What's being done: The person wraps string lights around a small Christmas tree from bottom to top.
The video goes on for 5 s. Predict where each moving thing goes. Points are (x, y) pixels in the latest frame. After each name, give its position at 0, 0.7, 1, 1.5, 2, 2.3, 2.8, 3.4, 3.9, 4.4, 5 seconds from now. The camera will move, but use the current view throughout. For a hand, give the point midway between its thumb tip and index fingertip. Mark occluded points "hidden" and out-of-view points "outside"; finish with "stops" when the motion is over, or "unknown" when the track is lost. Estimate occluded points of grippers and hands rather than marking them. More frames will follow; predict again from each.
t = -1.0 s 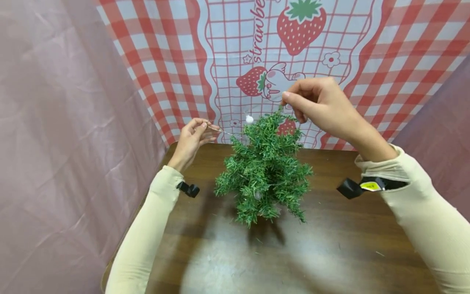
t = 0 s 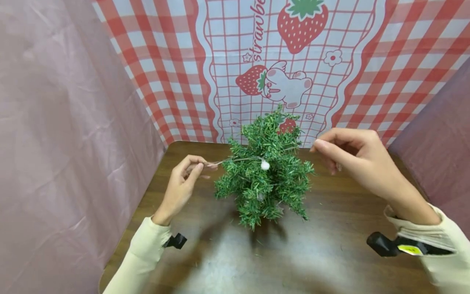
string lights with white bulbs: (264, 162) (303, 179) (323, 184) (340, 186) (338, 183) (338, 183) (328, 171) (319, 155) (314, 148) (297, 168) (297, 177)
left hand: (211, 164) (241, 174) (263, 183) (284, 184) (276, 182) (257, 168) (223, 147) (220, 136) (234, 126) (239, 118) (259, 125)
right hand: (320, 148) (380, 178) (405, 191) (432, 194) (434, 195) (429, 192) (398, 165) (371, 123) (333, 108) (292, 110) (277, 120)

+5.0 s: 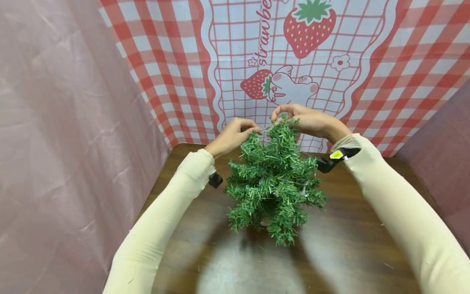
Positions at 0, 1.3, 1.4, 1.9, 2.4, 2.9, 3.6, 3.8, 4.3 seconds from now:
string lights with white bulbs: (303, 184) (301, 183) (301, 183) (299, 183) (263, 172) (259, 187) (256, 209) (273, 200) (303, 188)
small green Christmas tree: (275, 181) (275, 181) (275, 181) (275, 181) (275, 181) (275, 181) (275, 181) (275, 181) (261, 197)
left hand: (264, 130) (252, 134) (251, 135) (240, 148) (235, 163) (244, 183) (266, 214) (267, 212) (255, 139)
right hand: (282, 126) (299, 139) (299, 139) (299, 142) (314, 129) (299, 159) (261, 209) (279, 201) (310, 187)

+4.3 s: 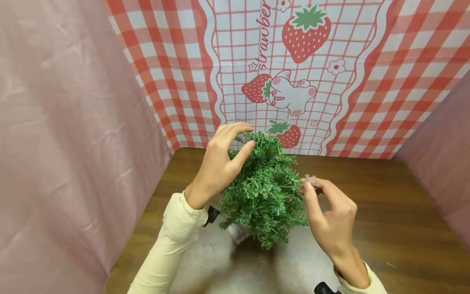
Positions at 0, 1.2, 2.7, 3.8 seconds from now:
string lights with white bulbs: (303, 183) (257, 139) (252, 145) (254, 175)
left hand: (257, 136) (268, 144) (255, 148) (228, 164)
right hand: (309, 182) (265, 133) (263, 144) (282, 154)

